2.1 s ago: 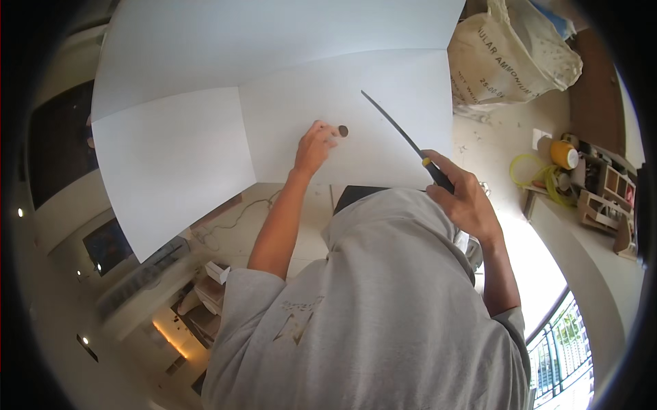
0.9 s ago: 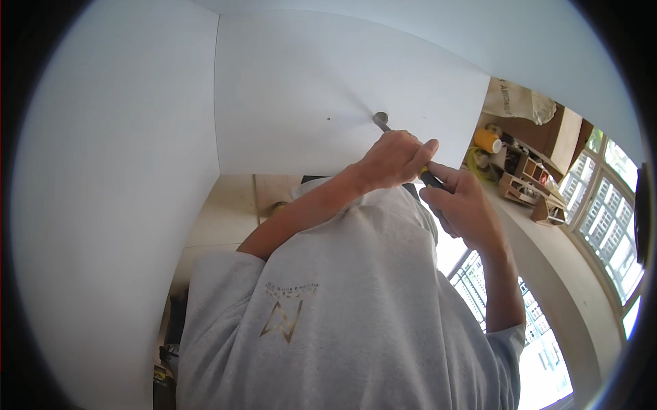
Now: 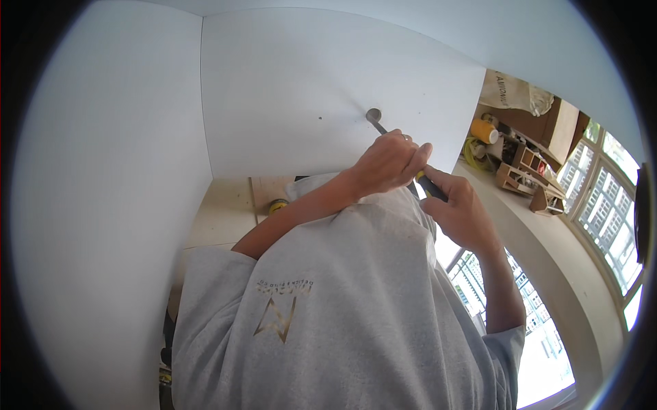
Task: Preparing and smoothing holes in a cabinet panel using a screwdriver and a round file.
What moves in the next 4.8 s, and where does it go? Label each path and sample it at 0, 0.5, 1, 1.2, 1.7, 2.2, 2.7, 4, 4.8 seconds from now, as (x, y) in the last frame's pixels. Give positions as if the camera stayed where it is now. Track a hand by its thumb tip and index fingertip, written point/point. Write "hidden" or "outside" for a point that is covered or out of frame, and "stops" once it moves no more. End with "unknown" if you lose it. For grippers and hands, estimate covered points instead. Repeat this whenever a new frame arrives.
metal file with black and yellow handle: (421, 176) (425, 169) (429, 177) (426, 173) (410, 185) (428, 171) (387, 134) (449, 166) (485, 172)
left hand: (420, 154)/(421, 155) (427, 155)/(422, 160) (432, 153)/(415, 161) (431, 154)/(416, 160) (412, 161)/(401, 168) (425, 153)/(425, 151) (420, 156)/(419, 161) (362, 119)/(363, 115) (356, 94)/(336, 69)
right hand: (433, 201)/(421, 171) (449, 205)/(431, 173) (445, 205)/(431, 173) (443, 199)/(432, 175) (430, 217)/(421, 185) (450, 203)/(439, 171) (446, 205)/(429, 172) (478, 212)/(468, 182) (501, 204)/(496, 183)

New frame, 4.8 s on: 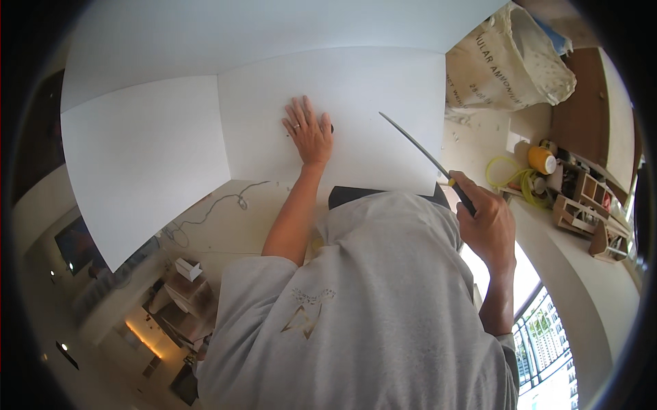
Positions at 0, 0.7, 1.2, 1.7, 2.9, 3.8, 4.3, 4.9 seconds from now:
metal file with black and yellow handle: (433, 161) (452, 167) (428, 140) (415, 135) (369, 72) (370, 81) (354, 84) (371, 85)
left hand: (326, 112)/(306, 94) (387, 154)/(383, 127) (299, 141)/(278, 130) (463, 164)/(474, 144) (414, 240)/(414, 236) (486, 238)/(487, 237) (476, 237)/(473, 234) (498, 235)/(493, 231)
right hand: (470, 203)/(455, 174) (482, 207)/(475, 172) (481, 181)/(473, 147) (465, 181)/(463, 144) (402, 77)/(401, 64) (407, 91)/(383, 74) (403, 104)/(380, 89) (408, 109)/(391, 93)

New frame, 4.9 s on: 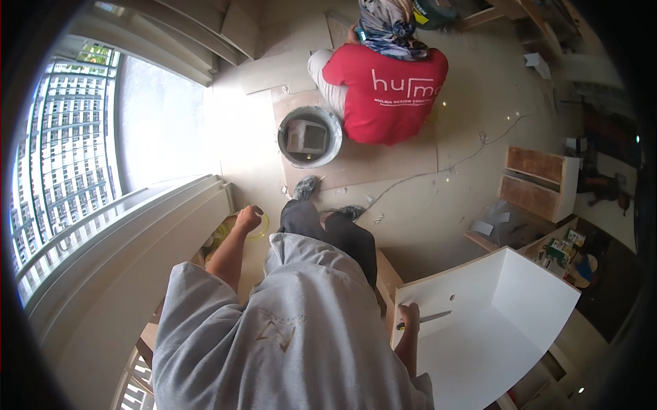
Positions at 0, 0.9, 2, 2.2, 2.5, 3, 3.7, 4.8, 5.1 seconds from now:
metal file with black and yellow handle: (426, 319) (418, 316) (401, 309) (411, 305) (439, 299) (456, 290) (462, 297) stops
left hand: (257, 215)/(262, 210) (383, 176)/(384, 170) (467, 200)/(464, 200) (475, 244)/(473, 245) (453, 294)/(452, 306) (449, 285)/(449, 289) (451, 286)/(453, 288) (449, 288)/(455, 281) (451, 294)/(455, 284)
right hand: (399, 303)/(406, 304) (398, 289)/(394, 296) (391, 310)/(392, 315) (401, 305)/(402, 311) (428, 298)/(428, 306) (459, 293)/(453, 297) (465, 303)/(458, 299) (470, 300)/(460, 296) (470, 302)/(462, 298)

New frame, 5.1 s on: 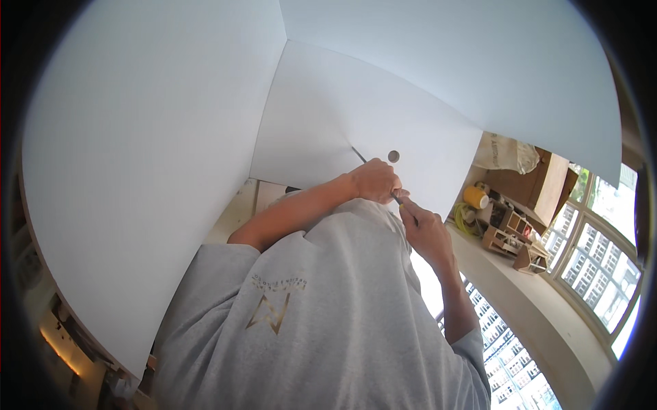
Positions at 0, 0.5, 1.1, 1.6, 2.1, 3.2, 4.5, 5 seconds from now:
metal file with black and yellow handle: (395, 197) (399, 187) (397, 191) (395, 198) (393, 198) (386, 172) (317, 121) (472, 254)
left hand: (403, 193)/(384, 192) (401, 183)/(392, 186) (402, 185)/(384, 187) (405, 193)/(383, 191) (401, 194)/(378, 191) (387, 172)/(378, 173) (320, 137)/(324, 121) (308, 131)/(321, 112)
right hand: (406, 208)/(402, 198) (412, 201)/(408, 185) (411, 206)/(407, 190) (407, 209)/(403, 205) (406, 206)/(403, 206) (400, 176)/(402, 183) (348, 157)/(365, 155) (477, 255)/(472, 250)

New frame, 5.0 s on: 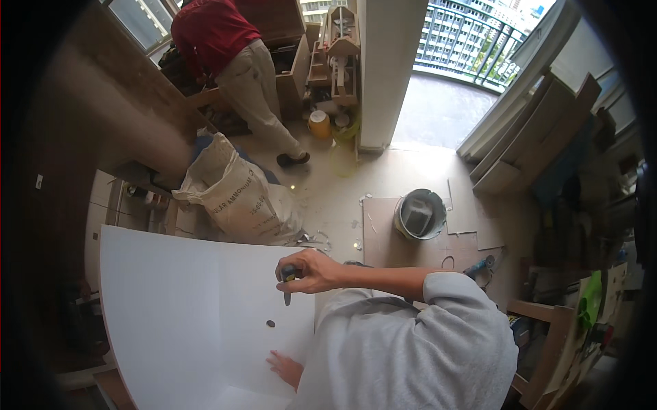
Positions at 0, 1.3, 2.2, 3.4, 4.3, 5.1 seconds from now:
metal file with black and yellow handle: (287, 286) (284, 326) (282, 333) (279, 337) (246, 338) (268, 343)
left hand: (287, 356)/(272, 349) (295, 330)/(273, 323) (287, 329)/(287, 325) (277, 322)/(288, 328) (256, 345)/(241, 336) (276, 342)/(264, 339)
right hand: (282, 286)/(287, 279) (292, 320)/(282, 314) (276, 341)/(276, 331) (271, 348)/(272, 342) (240, 336)/(245, 327) (262, 343)/(263, 339)

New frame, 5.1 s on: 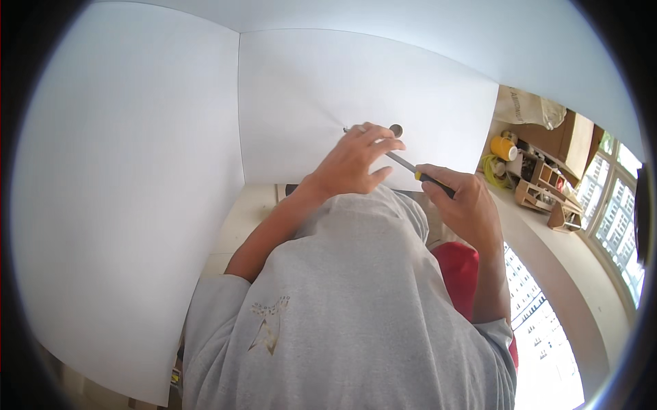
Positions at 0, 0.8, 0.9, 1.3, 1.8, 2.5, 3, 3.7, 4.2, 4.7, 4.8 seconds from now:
left hand: (392, 161)/(399, 146) (410, 163)/(395, 168) (414, 157)/(393, 163) (414, 152)/(394, 157) (409, 153)/(396, 159) (404, 152)/(395, 159) (411, 150)/(409, 155) (409, 160)/(404, 163) stops
right hand: (431, 183)/(422, 168) (421, 184)/(411, 170) (419, 186)/(409, 166) (422, 175)/(412, 165) (421, 175)/(411, 168) (419, 165)/(411, 157) (426, 177)/(421, 163) (425, 178)/(415, 167) (422, 187)/(413, 169) (426, 184)/(416, 173) (426, 181)/(415, 167)

